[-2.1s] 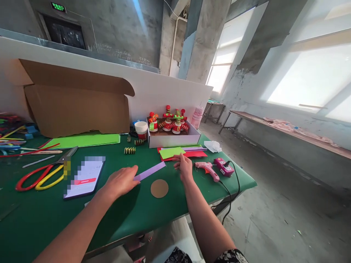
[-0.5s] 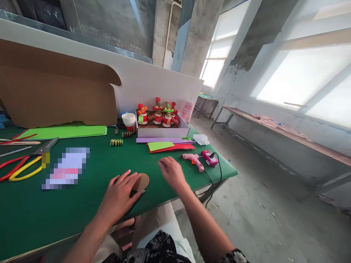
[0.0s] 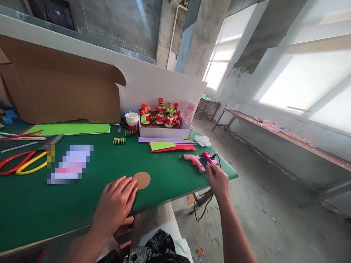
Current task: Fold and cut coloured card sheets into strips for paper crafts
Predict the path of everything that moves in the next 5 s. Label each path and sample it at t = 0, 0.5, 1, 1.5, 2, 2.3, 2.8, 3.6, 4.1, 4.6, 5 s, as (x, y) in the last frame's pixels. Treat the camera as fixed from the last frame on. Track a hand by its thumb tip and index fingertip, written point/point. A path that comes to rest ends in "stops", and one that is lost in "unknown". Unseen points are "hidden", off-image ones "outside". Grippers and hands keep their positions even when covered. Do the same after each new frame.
pink hot glue gun: (195, 161) (194, 158) (173, 159) (159, 159) (149, 163) (150, 162) stops
left hand: (134, 187)/(138, 181) (136, 189)/(140, 184) (138, 193)/(141, 193) stops
right hand: (207, 165)/(204, 168) (198, 163)/(196, 162) (173, 164)/(175, 164) (157, 162)/(159, 165) (150, 170)/(148, 170) (150, 169)/(150, 170) (150, 168)/(149, 168) (150, 168)/(149, 168) (151, 168)/(152, 168) stops

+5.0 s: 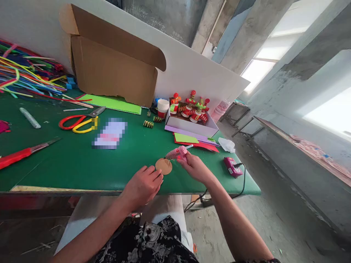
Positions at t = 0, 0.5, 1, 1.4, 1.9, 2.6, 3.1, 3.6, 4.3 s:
pink hot glue gun: (179, 153) (181, 153) (183, 153) (183, 154) (184, 154) (185, 156) (203, 157) (215, 162) (214, 170)
right hand: (177, 159)/(176, 158) (179, 159)/(176, 158) (182, 159)/(182, 165) (182, 160)/(183, 165) (183, 160)/(178, 158) (185, 162)/(181, 162) (200, 162)/(201, 161) (211, 162)/(216, 173) (207, 141)/(203, 147)

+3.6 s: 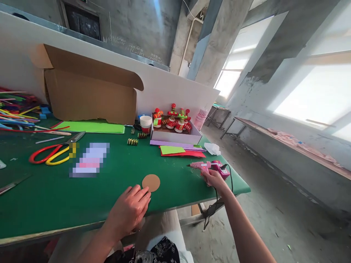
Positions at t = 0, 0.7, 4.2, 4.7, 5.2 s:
pink hot glue gun: (204, 167) (202, 175) stops
left hand: (146, 197)/(152, 196) (147, 196)/(151, 196) (166, 146)/(165, 143) (122, 132)/(120, 129) (120, 135)/(119, 131)
right hand: (198, 168)/(205, 178) (188, 149)/(186, 156) (148, 143)/(152, 152) (145, 144)/(150, 154) (145, 144)/(151, 153)

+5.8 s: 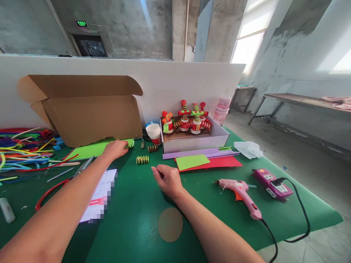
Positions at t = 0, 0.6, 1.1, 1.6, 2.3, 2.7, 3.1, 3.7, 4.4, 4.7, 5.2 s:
left hand: (128, 150)/(125, 146) (123, 146)/(121, 147) (122, 147)/(121, 148) (122, 147)/(121, 148) (122, 146)/(130, 137) (124, 149)/(122, 146) (128, 152)/(127, 147) (124, 152)/(122, 147) (122, 153)/(120, 149) (124, 152)/(122, 148) (127, 152)/(126, 148)
right hand: (153, 167)/(161, 179) (152, 168)/(161, 179) (151, 168)/(159, 180) (151, 168)/(159, 180) (150, 169)/(159, 180) (149, 170)/(157, 181) (149, 170)/(158, 181) (149, 170)/(159, 179) (151, 170)/(159, 181) (141, 159)/(143, 165) (126, 143)/(122, 140)

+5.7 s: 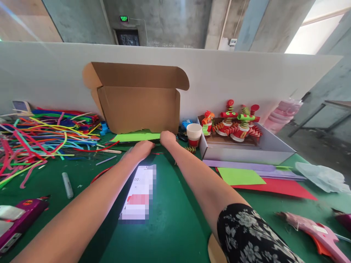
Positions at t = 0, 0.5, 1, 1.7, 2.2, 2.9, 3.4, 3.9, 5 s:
large green card sheet: hidden (148, 144) (135, 127) (132, 126) (130, 124) (140, 138) (132, 143) (140, 139) (152, 134)
long lime green card stack: (137, 137) (138, 136) (157, 134) (153, 137) (140, 144) stops
red and yellow scissors: (107, 173) (107, 173) (107, 173) (107, 173) (107, 173) (107, 173) (100, 178) (100, 186) (100, 188)
left hand: (155, 151)/(153, 147) (143, 144)/(148, 143) (119, 121)/(123, 120) unknown
right hand: (157, 140)/(161, 138) (160, 140)/(163, 137) (163, 137)/(164, 137) (162, 141)/(163, 142) (142, 160)/(145, 153) (149, 135)/(140, 128) (142, 130)/(134, 135) (161, 126)/(152, 124) (200, 127)/(193, 124)

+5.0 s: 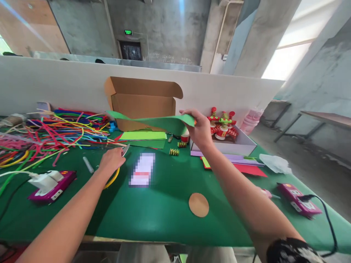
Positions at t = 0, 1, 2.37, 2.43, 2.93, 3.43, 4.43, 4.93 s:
brown cardboard disc: (199, 205) (199, 205) (198, 206) (198, 205) (184, 196) (121, 205) stops
large green card sheet: (156, 123) (252, 200) (337, 249) (340, 252) (298, 244) (176, 244) (185, 231) (183, 225)
left hand: (127, 156)/(123, 152) (143, 162)/(136, 153) (193, 220)/(195, 196) (193, 218)/(197, 199) (170, 205)/(181, 193) (108, 218)/(123, 198) (139, 221)/(152, 202) (140, 240)/(150, 231)
right hand: (184, 120)/(180, 118) (295, 229)/(295, 224) outside outside outside (244, 260)/(228, 253) (237, 249)/(219, 235) (237, 255)/(223, 242)

